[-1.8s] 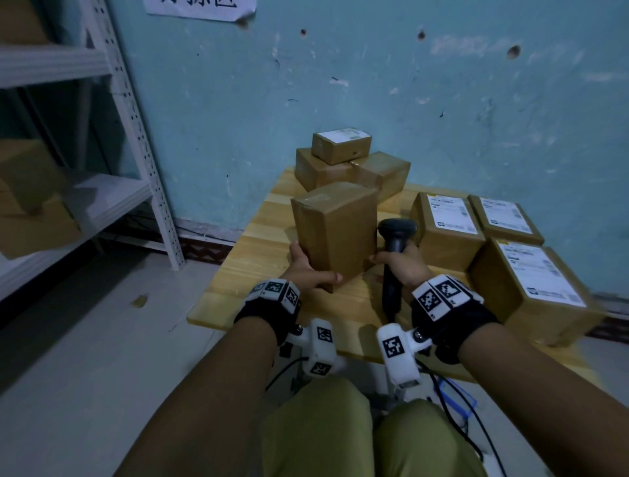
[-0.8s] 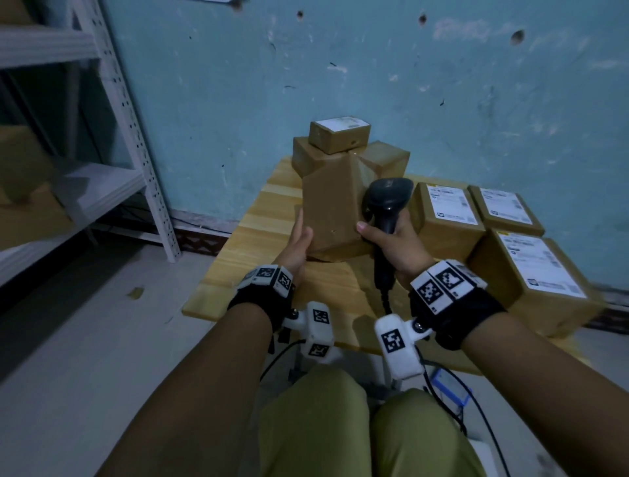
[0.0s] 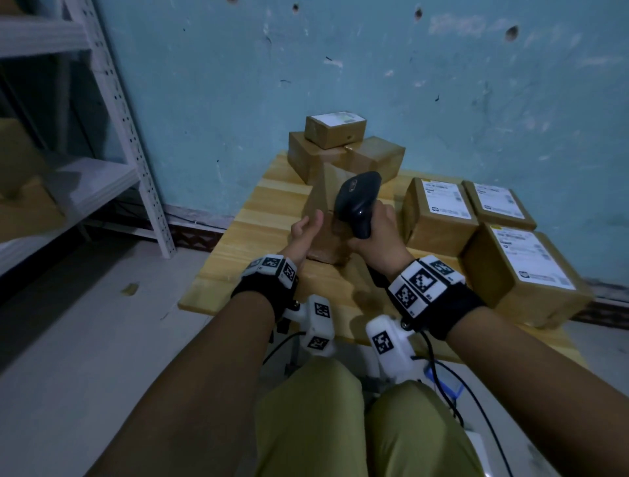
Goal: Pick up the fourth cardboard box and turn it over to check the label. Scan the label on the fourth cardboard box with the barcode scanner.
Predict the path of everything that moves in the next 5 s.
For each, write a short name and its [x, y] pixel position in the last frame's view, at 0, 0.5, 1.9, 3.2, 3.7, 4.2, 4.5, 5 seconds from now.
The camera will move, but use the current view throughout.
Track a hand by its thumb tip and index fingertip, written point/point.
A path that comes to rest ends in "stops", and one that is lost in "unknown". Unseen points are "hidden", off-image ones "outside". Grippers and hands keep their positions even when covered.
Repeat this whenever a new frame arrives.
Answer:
black barcode scanner: [360, 211] [355, 210] [385, 214] [418, 248] [413, 246] [412, 248] [438, 233] [572, 155]
medium cardboard box with white label: [325, 211] [329, 219] [333, 221] [331, 209] [330, 208] [329, 206] [346, 217] [495, 143]
left hand: [320, 214]/[314, 226] [317, 193]/[328, 228] [330, 218]/[295, 224] [331, 240]/[313, 225] [342, 234]/[317, 224] [331, 233]/[314, 221] [328, 212]/[337, 214] [471, 134]/[475, 153]
right hand: [349, 243]/[360, 208] [351, 239]/[361, 212] [364, 224]/[365, 209] [434, 202]/[392, 237] [427, 200]/[389, 235] [426, 197]/[386, 241] [408, 237]/[416, 232] [546, 152]/[547, 146]

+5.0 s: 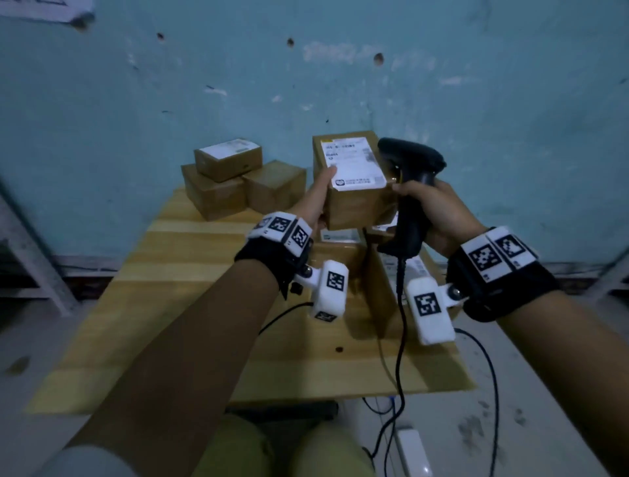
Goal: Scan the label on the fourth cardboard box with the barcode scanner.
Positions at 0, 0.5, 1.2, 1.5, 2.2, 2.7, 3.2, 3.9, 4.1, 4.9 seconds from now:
black barcode scanner: [412, 189] [431, 206] [407, 189] [405, 189] [405, 190] [403, 189] [405, 189] [412, 190] [417, 191] [465, 272]
medium cardboard box with white label: [354, 178] [381, 205] [377, 207] [375, 207] [375, 206] [376, 206] [378, 206] [381, 205] [383, 205] [394, 200]
left hand: [333, 169]/[346, 184] [374, 188]/[358, 209] [380, 184]/[375, 206] [371, 189]/[380, 204] [374, 187]/[388, 203] [349, 215]/[337, 180] [344, 247]/[343, 221] [347, 241]/[355, 211] [351, 240]/[351, 208] [415, 326]/[386, 235]
right hand: [392, 187]/[391, 182] [411, 202]/[412, 203] [391, 183]/[391, 194] [388, 179]/[389, 193] [389, 181]/[393, 193] [389, 180]/[392, 190] [392, 181]/[393, 187] [397, 185]/[398, 191] [400, 186]/[400, 196] [450, 259]/[444, 269]

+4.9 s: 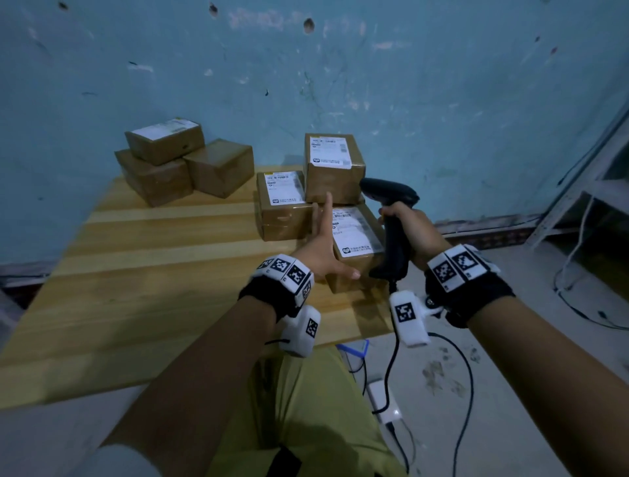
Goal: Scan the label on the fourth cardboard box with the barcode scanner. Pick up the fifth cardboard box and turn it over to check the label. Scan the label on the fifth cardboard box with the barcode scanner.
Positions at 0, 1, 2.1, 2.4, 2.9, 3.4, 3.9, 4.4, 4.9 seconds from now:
black barcode scanner: [394, 221] [274, 195] [217, 161] [213, 165] [209, 163] [200, 176] [205, 196] [208, 229] [179, 228]
small flat cardboard box with white label: [164, 140] [164, 140] [163, 135] [165, 136] [141, 121] [149, 146] [153, 184] [161, 216] [140, 229]
left hand: [356, 278]/[325, 197] [248, 226]/[237, 192] [170, 158]/[121, 132] [168, 152]/[129, 130] [154, 146]/[100, 125] [171, 184]/[111, 164] [135, 198]/[114, 189] [154, 244]/[153, 235] [149, 251]/[130, 252]
right hand: [380, 211]/[376, 221] [254, 183]/[255, 195] [205, 149]/[204, 158] [203, 155]/[201, 163] [189, 139]/[192, 155] [151, 145]/[179, 167] [155, 185]/[191, 194] [173, 218]/[191, 224] [165, 196]/[164, 229]

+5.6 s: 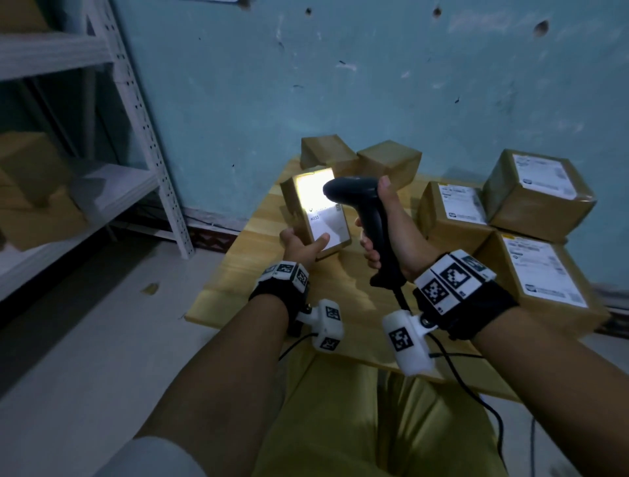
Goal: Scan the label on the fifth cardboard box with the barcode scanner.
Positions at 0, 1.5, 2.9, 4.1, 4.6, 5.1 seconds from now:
black barcode scanner: [371, 221] [377, 228] [408, 217] [484, 288] [481, 298] [475, 296]
small flat cardboard box with white label: [316, 211] [313, 211] [346, 207] [431, 280] [438, 298] [438, 294]
left hand: [323, 236]/[295, 230] [322, 234]/[293, 230] [338, 213]/[326, 213] [428, 279]/[404, 268] [441, 284]/[416, 268] [449, 299]/[425, 274]
right hand: [379, 177]/[356, 227] [383, 183]/[358, 228] [381, 204]/[390, 208] [461, 281]/[462, 271] [456, 300]/[460, 290] [457, 297]/[460, 292]

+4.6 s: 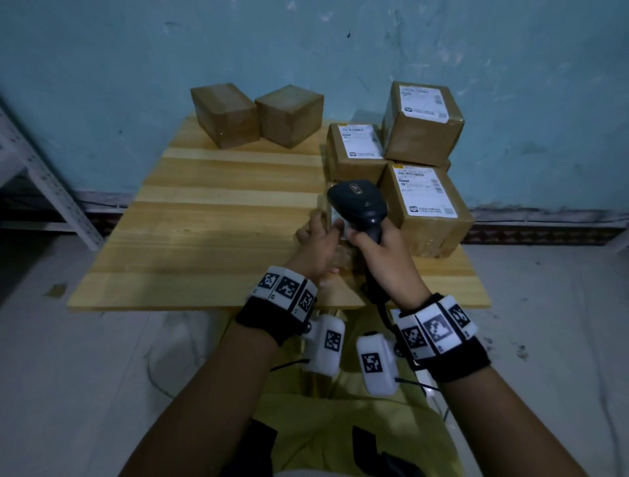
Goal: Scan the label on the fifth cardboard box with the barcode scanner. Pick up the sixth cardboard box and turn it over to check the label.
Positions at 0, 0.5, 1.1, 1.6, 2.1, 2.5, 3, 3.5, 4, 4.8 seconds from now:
black barcode scanner: [366, 224] [362, 224] [358, 216] [358, 216] [353, 211] [316, 192] [286, 188] [281, 169] [264, 110] [242, 85]
small flat cardboard box with white label: [341, 234] [340, 231] [343, 228] [349, 229] [364, 207] stops
left hand: [339, 220]/[319, 210] [347, 233]/[326, 214] [353, 237]/[329, 212] [354, 235]/[343, 213] [335, 227]/[332, 213] [325, 199]/[330, 196] [294, 185]/[298, 192] [271, 173]/[275, 173] [215, 121]/[219, 130] [210, 104]/[200, 111]
right hand: [346, 230]/[347, 220] [347, 228]/[350, 223] [342, 216]/[341, 212] [339, 213]/[341, 207] [333, 210]/[337, 213] [299, 199]/[307, 187] [275, 212]/[290, 195] [265, 181]/[271, 182] [252, 128]/[254, 128] [233, 93]/[237, 94]

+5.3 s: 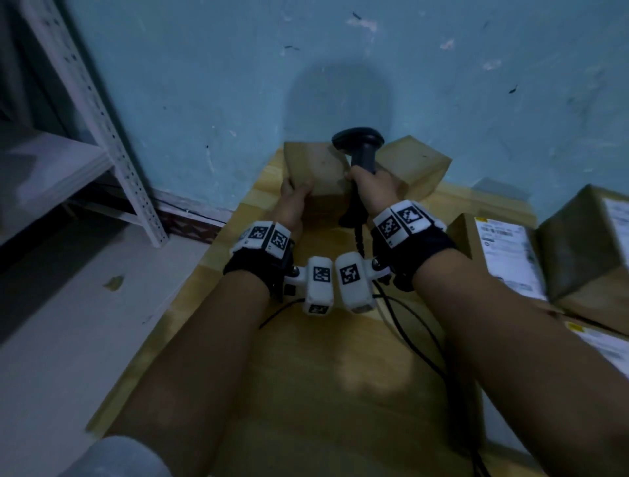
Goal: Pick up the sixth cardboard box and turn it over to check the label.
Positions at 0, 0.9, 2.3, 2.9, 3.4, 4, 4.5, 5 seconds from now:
black barcode scanner: [361, 167] [368, 279] [392, 303] [400, 311] [422, 308] [419, 308] [411, 319] [415, 325]
plain taped cardboard box: [318, 179] [312, 273] [298, 262] [290, 290] [317, 284] [322, 270] [323, 280] [327, 284]
left hand: [310, 187]/[295, 182] [312, 307]/[280, 275] [286, 276]/[276, 267] [309, 347]/[290, 276] [292, 332]/[285, 265] [303, 304]/[291, 243] [279, 264]/[333, 274] [293, 262]/[331, 283]
right hand: [346, 175]/[348, 178] [341, 303]/[356, 294] [349, 300]/[360, 302] [366, 324]/[369, 311] [390, 325]/[389, 290] [388, 323]/[383, 298] [386, 324]/[376, 311] [392, 324]/[379, 321]

